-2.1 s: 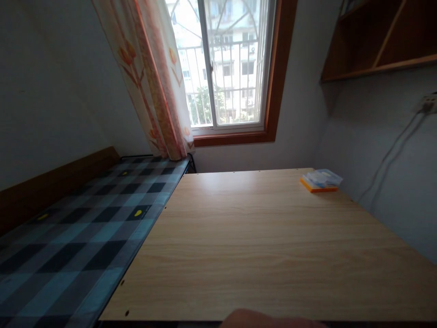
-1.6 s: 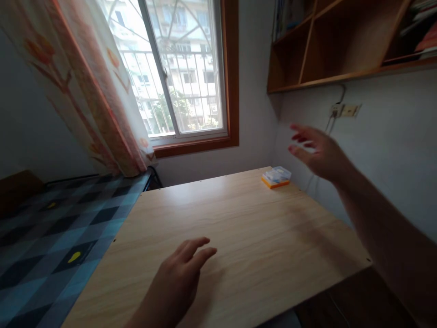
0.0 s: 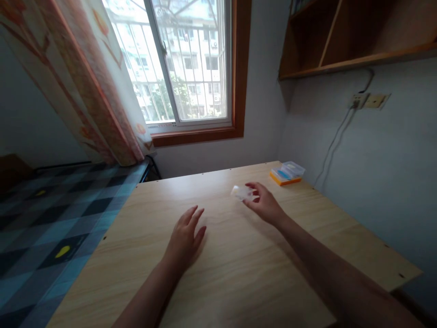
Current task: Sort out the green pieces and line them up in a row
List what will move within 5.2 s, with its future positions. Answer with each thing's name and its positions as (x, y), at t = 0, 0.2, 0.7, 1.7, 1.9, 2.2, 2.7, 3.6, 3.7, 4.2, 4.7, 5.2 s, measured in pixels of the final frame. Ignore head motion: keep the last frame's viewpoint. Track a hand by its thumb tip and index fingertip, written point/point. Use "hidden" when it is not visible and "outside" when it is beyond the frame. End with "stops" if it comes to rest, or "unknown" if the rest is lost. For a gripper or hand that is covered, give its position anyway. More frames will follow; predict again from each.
small clear plastic box: (242, 192) (219, 215) (217, 233) (215, 240) (212, 244) (213, 243) (213, 235) (198, 244) (199, 244) (195, 247) (214, 225) (219, 215)
bunch of bright yellow pieces: hidden hidden hidden hidden (205, 244) (207, 241) (214, 231) (209, 245) stops
left hand: (202, 226)/(203, 210) (209, 232)/(208, 212) (215, 242)/(219, 227) (210, 233)/(212, 232) (200, 223)/(203, 234) (201, 222)/(204, 233) (222, 244)/(210, 223) (217, 242)/(210, 222) (216, 243)/(210, 222) (216, 243)/(211, 223) (221, 243)/(210, 223) (208, 228)/(215, 221)
right hand: (245, 200)/(246, 186) (223, 223)/(221, 205) (219, 244)/(216, 217) (221, 251)/(217, 215) (221, 257)/(216, 217) (221, 256)/(214, 223) (227, 237)/(209, 223) (221, 252)/(201, 242) (217, 254)/(200, 243) (214, 254)/(198, 250) (227, 229)/(220, 211) (226, 222)/(227, 206)

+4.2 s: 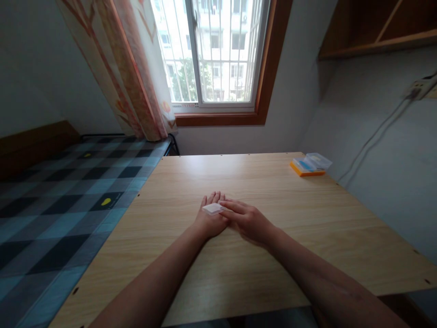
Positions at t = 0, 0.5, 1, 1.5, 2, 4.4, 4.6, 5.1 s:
small clear plastic box: (215, 209) (231, 196) (235, 190) (234, 190) (172, 175) (168, 169) stops
clear hinged plastic box: (319, 160) (319, 160) (319, 160) (319, 160) (319, 160) (326, 158) (318, 158) (246, 186)
left hand: (229, 215)/(225, 197) (234, 215)/(224, 197) (224, 200)/(230, 195) (233, 211)/(235, 208) (181, 185)/(187, 180) (186, 178)/(182, 169) (193, 184)/(189, 174) (199, 185)/(198, 182)
right hand: (228, 221)/(216, 214) (241, 204)/(237, 187) (240, 199)/(242, 186) (239, 196)/(237, 186) (242, 195)/(237, 185) (321, 162)/(340, 158) (310, 165)/(328, 157) (254, 185)/(258, 171)

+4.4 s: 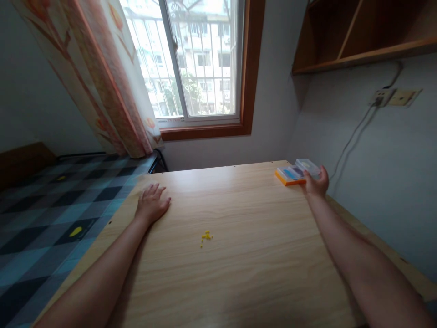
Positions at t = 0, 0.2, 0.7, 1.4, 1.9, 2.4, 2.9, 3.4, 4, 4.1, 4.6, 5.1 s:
clear hinged plastic box: (309, 168) (299, 169) (225, 207) (216, 228) (213, 230) (207, 238) (222, 221) (204, 235) (190, 242) stops
bunch of pale yellow pieces: hidden hidden hidden hidden hidden (207, 230) (221, 211) (212, 235) (209, 243) (211, 238) stops
left hand: (168, 198)/(164, 188) (176, 205)/(172, 193) (182, 206)/(182, 201) (214, 231)/(222, 218) (209, 221)/(215, 213) (192, 205)/(201, 203) (211, 228)/(211, 215) (220, 249)/(216, 224) stops
right hand: (305, 171)/(322, 166) (294, 175)/(310, 166) (235, 203)/(240, 187) (218, 233)/(223, 200) (218, 239)/(227, 196) (217, 249)/(216, 210) (229, 232)/(225, 203) (230, 240)/(206, 227) (224, 244)/(197, 243) (223, 247)/(197, 243) (222, 243)/(202, 238) (221, 243)/(200, 242)

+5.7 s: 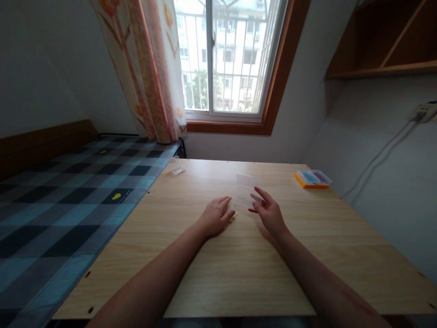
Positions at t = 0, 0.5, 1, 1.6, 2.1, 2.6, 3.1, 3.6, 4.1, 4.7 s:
clear hinged plastic box: (247, 193) (238, 194) (202, 181) (205, 172) (201, 162) stops
clear plastic box for blue pieces: (309, 178) (309, 178) (309, 178) (309, 178) (309, 178) (309, 178) (309, 178) (310, 176) (305, 176) (258, 187)
bunch of blue pieces: (309, 178) (309, 178) (309, 178) (309, 178) (309, 178) (309, 178) (309, 178) (310, 176) (305, 175) (257, 186)
left hand: (233, 211)/(232, 199) (236, 211)/(237, 206) (203, 191)/(203, 191) (205, 180)/(201, 180) (201, 169)/(198, 171) (201, 168)/(195, 165) (206, 180)/(202, 170) (203, 189)/(195, 180) (201, 189)/(195, 180) (222, 193)/(225, 182)
right hand: (253, 201)/(254, 187) (252, 204)/(246, 190) (254, 200)/(248, 196) (256, 201)/(250, 199) (254, 201)/(248, 200) (255, 199)/(249, 198) (281, 190)/(284, 178) (302, 184)/(308, 177) (303, 183)/(308, 181) (256, 195)/(265, 184)

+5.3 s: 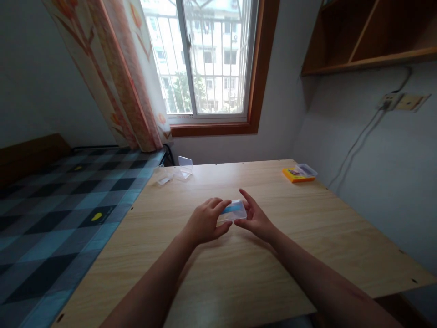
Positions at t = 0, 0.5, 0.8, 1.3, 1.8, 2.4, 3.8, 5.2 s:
clear plastic box for blue pieces: (232, 210) (235, 212) (236, 212) (227, 219) (239, 206) (234, 207) (211, 225) (190, 185)
bunch of blue pieces: (232, 209) (232, 211) (231, 213) (226, 218) (238, 204) (236, 205) (225, 224) (226, 219)
left hand: (230, 223)/(233, 204) (232, 220)/(234, 205) (232, 217)/(234, 206) (215, 194)/(220, 206) (217, 204)/(220, 200) (233, 233)/(226, 208) (234, 229)/(233, 215) (192, 199)/(195, 199)
right hand: (235, 223)/(240, 189) (235, 222)/(238, 191) (236, 222)/(237, 191) (233, 234)/(234, 194) (241, 220)/(241, 192) (243, 219)/(234, 196) (230, 235)/(211, 234) (245, 211)/(239, 202)

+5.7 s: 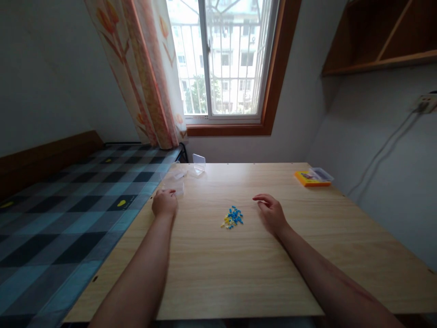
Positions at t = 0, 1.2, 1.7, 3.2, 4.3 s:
clear plastic box for blue pieces: (173, 187) (179, 177) stops
clear plastic box of purple pieces: (322, 175) (322, 175) (322, 175) (325, 173) (247, 197)
left hand: (173, 194)/(174, 192) (181, 184)/(177, 177) (187, 184)/(184, 189) (201, 189)/(197, 194) (246, 210)/(245, 190)
right hand: (259, 202)/(253, 200) (265, 198)/(259, 194) (285, 196)/(285, 183) (320, 177)/(335, 177) (253, 211)/(253, 193)

